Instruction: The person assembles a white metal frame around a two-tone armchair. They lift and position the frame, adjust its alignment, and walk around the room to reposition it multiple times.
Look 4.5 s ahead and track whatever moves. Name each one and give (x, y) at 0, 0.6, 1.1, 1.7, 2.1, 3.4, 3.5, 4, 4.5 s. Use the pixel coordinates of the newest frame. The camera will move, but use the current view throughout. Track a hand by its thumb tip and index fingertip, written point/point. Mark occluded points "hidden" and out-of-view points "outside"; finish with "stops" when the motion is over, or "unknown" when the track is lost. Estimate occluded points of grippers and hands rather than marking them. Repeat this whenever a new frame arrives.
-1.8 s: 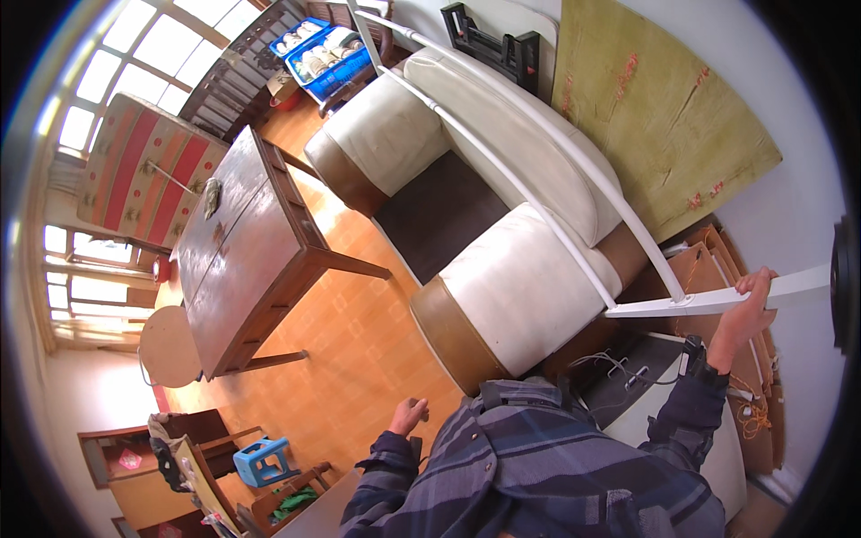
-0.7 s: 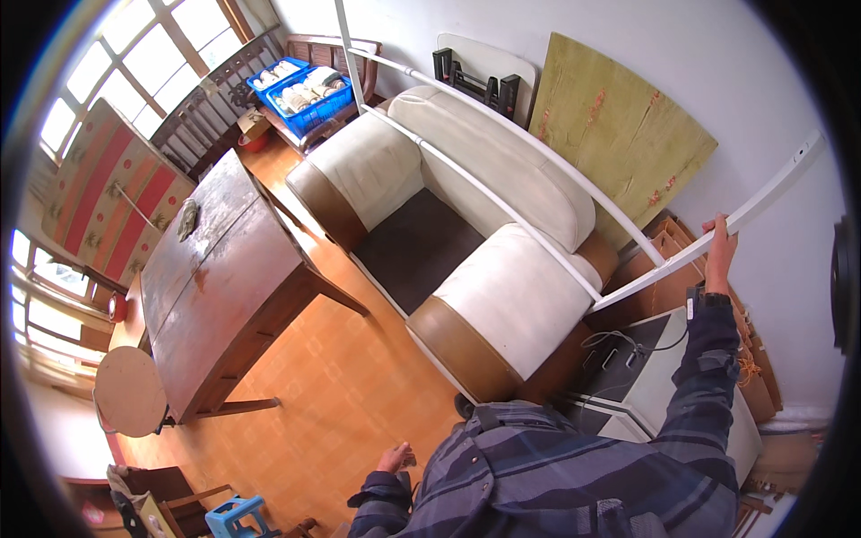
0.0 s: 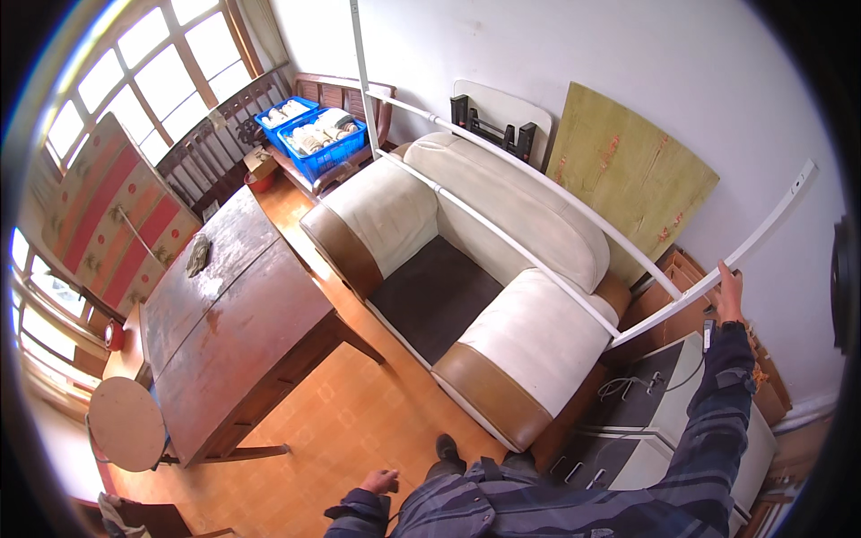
white metal rack frame: (525, 167) (551, 181) (557, 190) (534, 182) (538, 179) stops
left hand: (397, 470)/(397, 479) (365, 459)/(367, 468) (371, 378)/(369, 387) (372, 339)/(367, 347) (355, 342)/(355, 361) (350, 379)/(348, 387) (351, 379)/(349, 386) (360, 381)/(357, 393) (359, 385)/(357, 394)
right hand: (721, 259)/(721, 263) (716, 259)/(725, 264) (725, 269)/(730, 280) (732, 284)/(731, 299) (726, 279)/(726, 296) (723, 285)/(726, 280) (723, 289)/(724, 282) (724, 274)/(727, 287) (724, 275)/(727, 289)

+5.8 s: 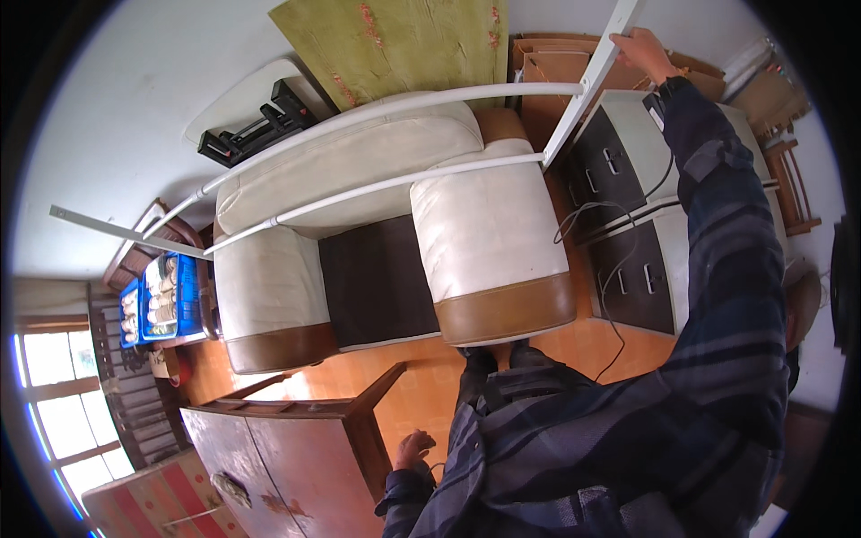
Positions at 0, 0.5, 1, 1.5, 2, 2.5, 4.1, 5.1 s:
white metal rack frame: (343, 121) (420, 99) (392, 107) (346, 124) (386, 104) (447, 50) (509, 21) (564, 18)
left hand: (418, 430)/(429, 434) (470, 412)/(477, 417) (499, 412)/(504, 416) (506, 420)/(516, 425) (504, 394)/(513, 396) (543, 402)/(550, 406) (537, 412)/(540, 424) (550, 365)/(541, 369)
right hand: (607, 34)/(616, 44) (596, 33)/(604, 37) (586, 33)/(593, 31) (592, 30)/(597, 35) (600, 35)/(600, 33) (584, 55)/(583, 43) (611, 70)/(612, 62) (589, 57)/(590, 42)

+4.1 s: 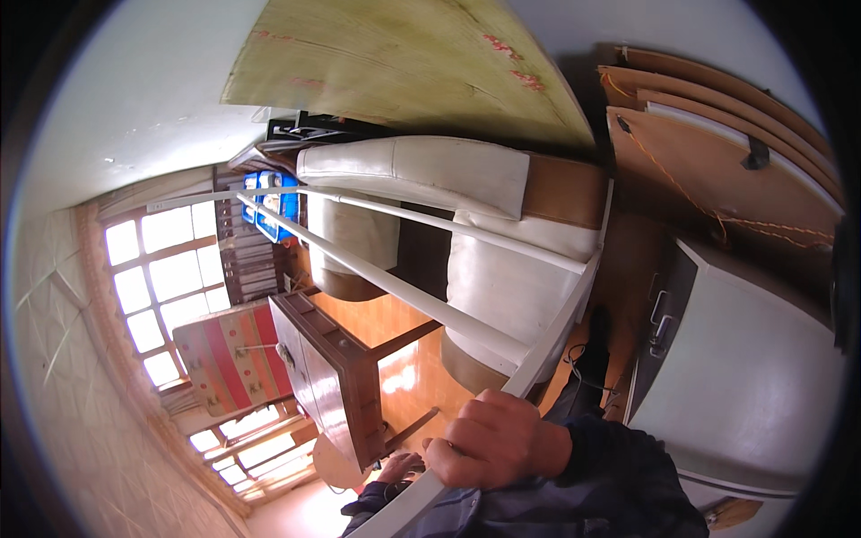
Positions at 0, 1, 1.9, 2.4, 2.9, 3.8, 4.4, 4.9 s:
white metal rack frame: (343, 258) (330, 231) (353, 232) (333, 240) (295, 263) (283, 278) (273, 250) (291, 218)
left hand: (414, 455)/(420, 458) (427, 445)/(427, 440) (456, 396)/(460, 398) (450, 417)/(455, 417) (467, 432)/(474, 433) (460, 420)/(466, 424) (453, 413)/(460, 417) (457, 419)/(466, 425)
right hand: (430, 448)/(439, 446) (410, 410)/(423, 402) (458, 362)/(487, 314) (503, 316)/(548, 293) (524, 322)/(535, 300) (500, 323)/(571, 260) (558, 218)/(614, 150) (603, 111)/(623, 70)

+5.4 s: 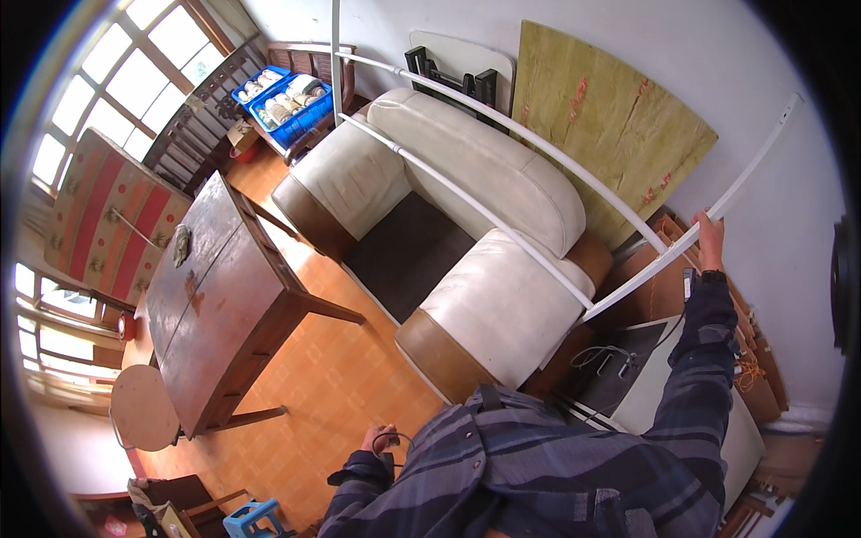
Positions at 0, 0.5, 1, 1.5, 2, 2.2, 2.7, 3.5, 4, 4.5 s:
left hand: (390, 423)/(396, 432) (398, 421)/(404, 430) (400, 401)/(400, 408) (390, 382)/(388, 384) (394, 390)/(395, 381) (397, 436)/(406, 408) (392, 504)/(409, 468) (278, 473)/(295, 448) (279, 466)/(294, 441) (329, 407)/(334, 382)
right hand: (699, 212)/(704, 207) (694, 248)/(702, 250) (551, 410)/(554, 411) (512, 446)/(515, 444) (485, 444)/(490, 446) (446, 454)/(450, 444) (387, 483)/(393, 461) (302, 449)/(302, 434) (303, 440)/(298, 427) (378, 449)/(392, 434)

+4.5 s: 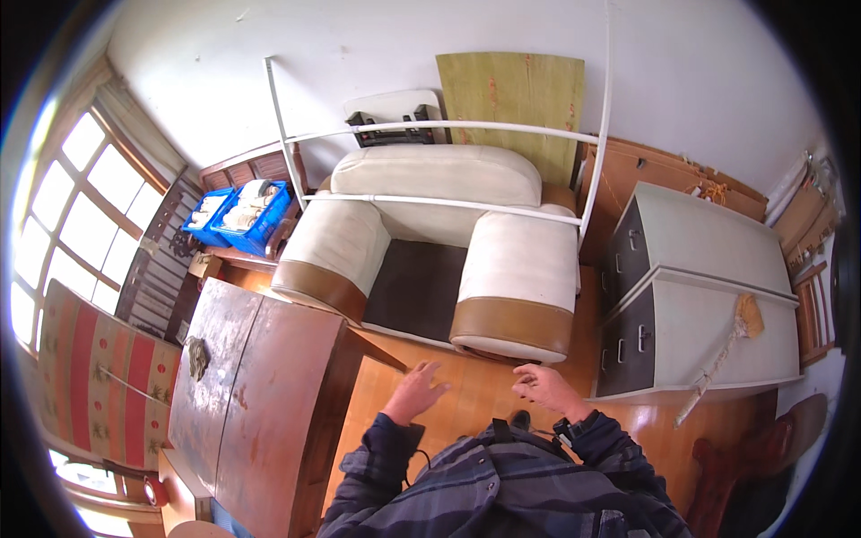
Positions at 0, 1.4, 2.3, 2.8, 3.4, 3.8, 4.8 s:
white metal rack frame: (437, 124) (437, 124) (437, 124) (437, 124) (454, 152) (443, 152) (424, 117)
left hand: (448, 385)/(438, 363) (463, 376)/(461, 387) (508, 390)/(511, 400) (483, 259)/(478, 267) (497, 129)/(502, 143) (479, 132)/(485, 136) (472, 98)/(478, 105)
right hand: (517, 388)/(518, 371) (584, 305)/(582, 303) (602, 231)/(596, 228) (614, 180)/(617, 178) (597, 193)/(595, 191) (596, 195)/(596, 194) (609, 164)/(607, 161)

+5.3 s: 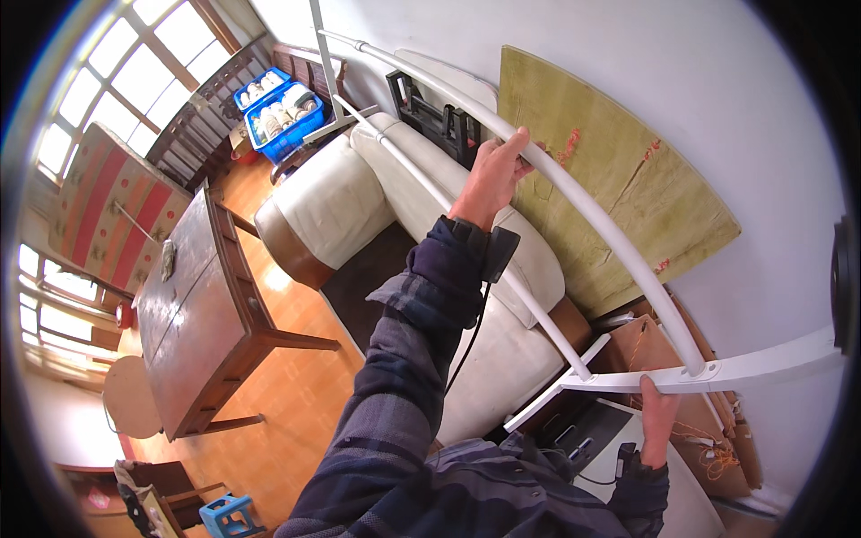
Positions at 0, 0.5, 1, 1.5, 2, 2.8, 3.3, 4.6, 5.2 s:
white metal rack frame: (464, 102) (490, 110) (512, 102) (506, 64) (510, 88) (534, 101) (559, 113) (547, 148) (534, 106)
left hand: (522, 128)/(535, 142) (509, 110)/(519, 122) (491, 72)/(498, 79) (502, 53)/(512, 59) (537, 87)/(541, 94) (545, 164)/(550, 178) (379, 386)/(376, 399) (435, 445)/(428, 452) (439, 434)/(437, 444)
right hand: (647, 381)/(650, 374) (655, 358)/(661, 355) (669, 351)/(673, 343) (698, 316)/(700, 307) (682, 310)/(685, 301) (692, 301)/(696, 290) (733, 279)/(730, 270) (707, 297)/(707, 261) (716, 295)/(712, 256)

